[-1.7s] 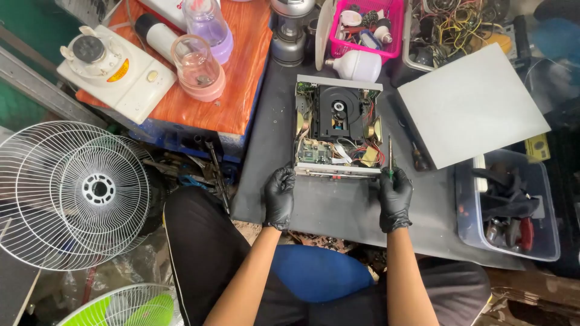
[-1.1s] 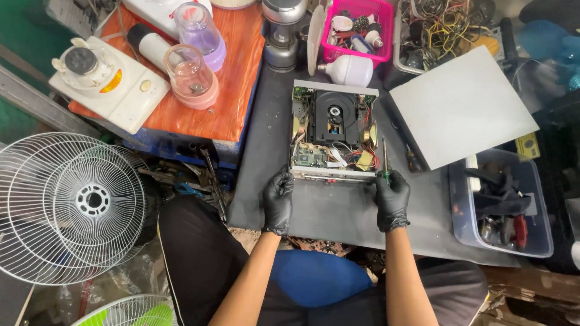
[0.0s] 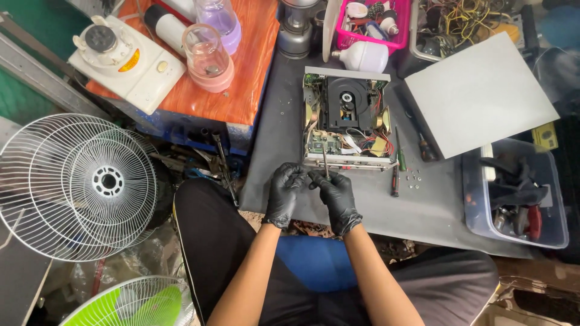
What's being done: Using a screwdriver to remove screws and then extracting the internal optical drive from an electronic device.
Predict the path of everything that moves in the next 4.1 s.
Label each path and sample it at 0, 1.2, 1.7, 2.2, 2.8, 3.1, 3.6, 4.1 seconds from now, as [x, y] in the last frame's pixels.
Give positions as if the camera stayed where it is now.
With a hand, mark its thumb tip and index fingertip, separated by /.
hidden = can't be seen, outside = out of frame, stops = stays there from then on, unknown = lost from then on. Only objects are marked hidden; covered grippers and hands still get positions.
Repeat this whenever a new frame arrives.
large green-handled screwdriver: [326, 170] [305, 169] [306, 169] [303, 172] [305, 170] stops
right hand: [310, 175]/[312, 179] [299, 167]/[302, 166] [302, 166]/[306, 165] [299, 166]/[305, 165] [303, 169]/[304, 168] stops

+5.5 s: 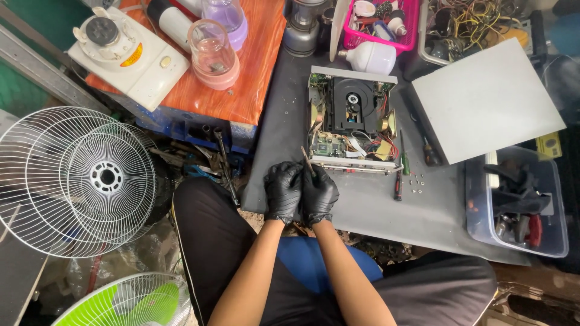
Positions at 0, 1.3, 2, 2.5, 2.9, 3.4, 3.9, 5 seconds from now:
large green-handled screwdriver: [310, 168] [311, 166] [319, 173] [328, 193] [319, 193] stops
right hand: [303, 166]/[307, 165] [304, 166]/[306, 166] [306, 173]/[317, 168] [328, 203]/[324, 194] [319, 202]/[317, 192] [315, 199]/[313, 189] [317, 198]/[314, 191] [309, 196]/[317, 194]

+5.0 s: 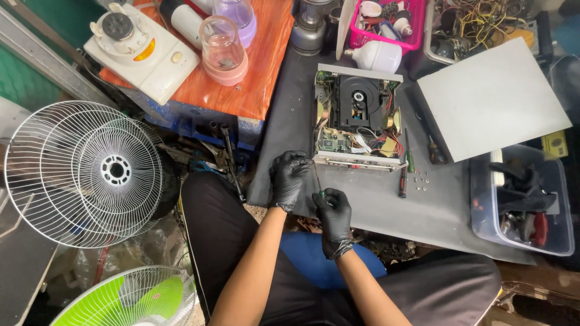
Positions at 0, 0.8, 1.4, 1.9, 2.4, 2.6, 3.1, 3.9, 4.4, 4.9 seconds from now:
left hand: [310, 163]/[309, 158] [315, 170]/[311, 170] [315, 168]/[311, 167] [317, 159]/[323, 146] [309, 162]/[318, 148] stops
right hand: [314, 192]/[322, 190] [311, 194]/[307, 196] [304, 202]/[308, 196] [316, 199]/[313, 198] [321, 203]/[325, 197] [316, 202]/[321, 197] [312, 198]/[315, 195] [322, 189]/[311, 196] [311, 193]/[315, 190] [308, 192]/[309, 192]

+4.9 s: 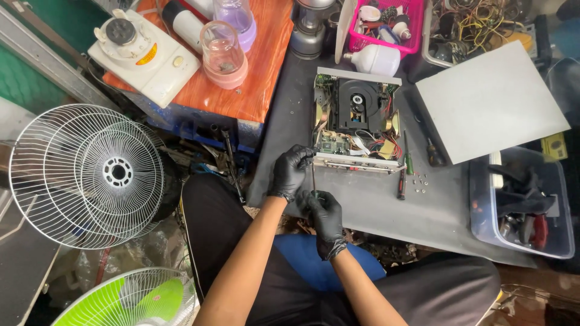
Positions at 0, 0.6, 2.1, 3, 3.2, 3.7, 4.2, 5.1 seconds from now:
right hand: [308, 194]/[309, 194] [315, 194]/[315, 194] [316, 193]/[316, 193] [312, 193]/[306, 192] [314, 194]/[307, 191] [314, 186]/[306, 183] stops

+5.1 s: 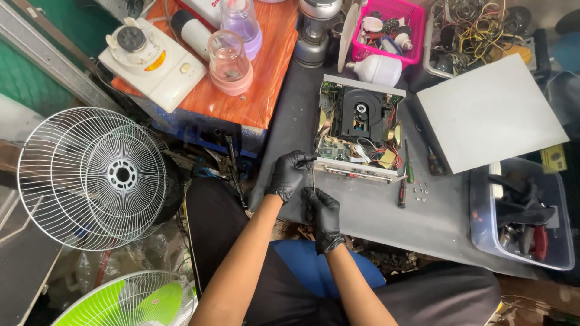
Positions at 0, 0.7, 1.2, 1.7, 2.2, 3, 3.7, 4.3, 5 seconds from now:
large green-handled screwdriver: [314, 189] [314, 189] [313, 190] [313, 191] [350, 183] [438, 191] [438, 190] [445, 193] [445, 193]
left hand: [314, 163]/[316, 158] [315, 163]/[316, 158] [316, 164]/[316, 158] [315, 161]/[316, 156] [315, 161]/[313, 148] [416, 207]/[425, 193] [420, 208]/[427, 201] [370, 172]/[378, 155] [356, 174]/[371, 155]
right hand: [309, 193]/[307, 190] [311, 193]/[307, 187] [311, 194]/[307, 188] [309, 194]/[304, 192] [348, 190]/[341, 185] [433, 197]/[438, 185] [442, 197]/[444, 186] [399, 178]/[408, 164] [385, 176]/[392, 158]

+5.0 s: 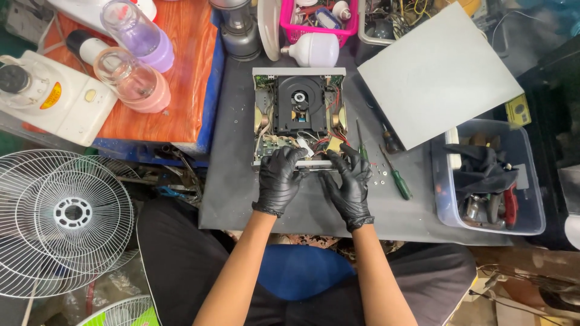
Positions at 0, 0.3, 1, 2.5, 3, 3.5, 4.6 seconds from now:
left hand: [300, 173]/[307, 151] [299, 174]/[302, 152] [299, 171]/[305, 151] [316, 174]/[319, 155] [321, 171]/[324, 159] [334, 166]/[335, 159] [359, 183]/[350, 175]
right hand: [325, 172]/[327, 152] [316, 174]/[314, 156] [316, 171]/[314, 156] [349, 161]/[351, 147] [340, 170]/[342, 159] [347, 164]/[344, 160] [383, 184]/[385, 172]

